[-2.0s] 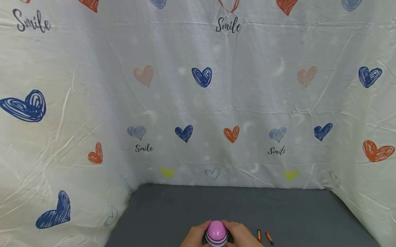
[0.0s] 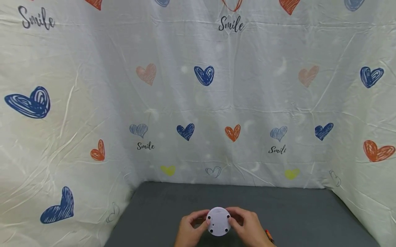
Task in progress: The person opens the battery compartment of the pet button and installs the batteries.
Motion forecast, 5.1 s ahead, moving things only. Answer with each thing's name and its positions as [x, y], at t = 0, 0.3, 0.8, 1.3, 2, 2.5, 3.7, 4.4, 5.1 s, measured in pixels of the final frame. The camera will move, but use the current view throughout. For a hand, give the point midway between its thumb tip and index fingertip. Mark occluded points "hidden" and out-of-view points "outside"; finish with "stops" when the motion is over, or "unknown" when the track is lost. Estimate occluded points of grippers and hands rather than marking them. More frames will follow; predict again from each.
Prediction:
pink and white pet button: [218, 222] [219, 228] [220, 233] [221, 235] stops
white battery cover: [218, 214] [219, 220] [220, 226] [221, 228] [219, 227] [219, 227] [218, 229] [217, 228] [237, 217]
left hand: [199, 212] [199, 220] [201, 228] stops
right hand: [213, 212] [215, 219] [216, 226] [217, 228] [208, 223] [207, 225] [206, 227] [204, 225] [223, 211]

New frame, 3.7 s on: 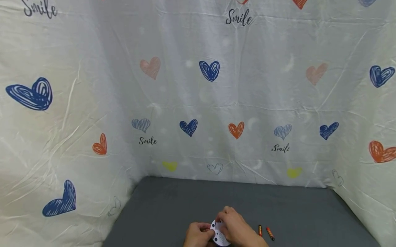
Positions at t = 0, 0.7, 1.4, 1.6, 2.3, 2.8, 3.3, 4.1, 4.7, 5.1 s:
white battery cover: [219, 225] [219, 225] [239, 214] [252, 213] [281, 222] [289, 233] [290, 238] stops
right hand: [207, 223] [205, 221] [224, 208] [238, 207] [266, 214] [274, 226] [277, 233] [266, 228] [260, 229] [255, 231]

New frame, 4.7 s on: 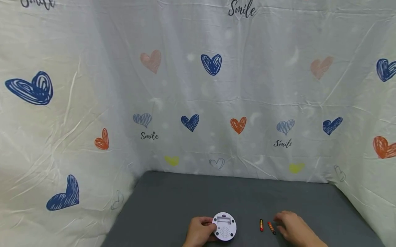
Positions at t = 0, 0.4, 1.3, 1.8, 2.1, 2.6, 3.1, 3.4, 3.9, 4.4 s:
orange and black battery: [272, 228] [271, 226] [264, 217] [248, 214] [237, 215] [227, 218] stops
right hand: [261, 223] [256, 225] [251, 217] [236, 213] [224, 215] [215, 216] [212, 217] [211, 217] [214, 214] [220, 214]

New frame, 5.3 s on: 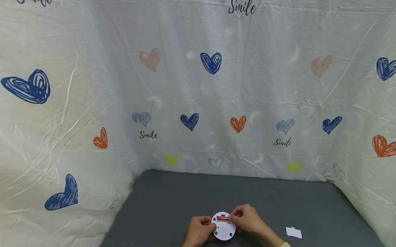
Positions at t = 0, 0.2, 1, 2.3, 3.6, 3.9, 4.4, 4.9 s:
orange and black battery: [261, 223] [261, 223] [261, 223] [261, 225] [236, 209] [225, 214] [222, 220] [222, 220]
right hand: [217, 216] [217, 216] [235, 201] [246, 218] [222, 210] [211, 213] [208, 218] [209, 219]

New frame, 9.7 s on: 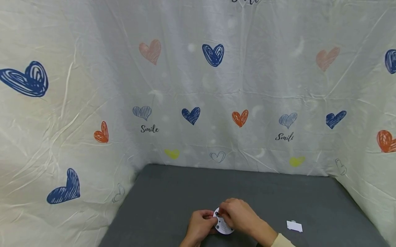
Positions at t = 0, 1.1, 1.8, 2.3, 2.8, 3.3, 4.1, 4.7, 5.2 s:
white battery cover: [295, 226] [295, 226] [295, 226] [295, 226] [295, 226] [295, 226] [295, 226] [292, 224] [269, 207]
right hand: [209, 211] [214, 206] [212, 213] [211, 212] [213, 212] [231, 198] [272, 214] [276, 222] [253, 206]

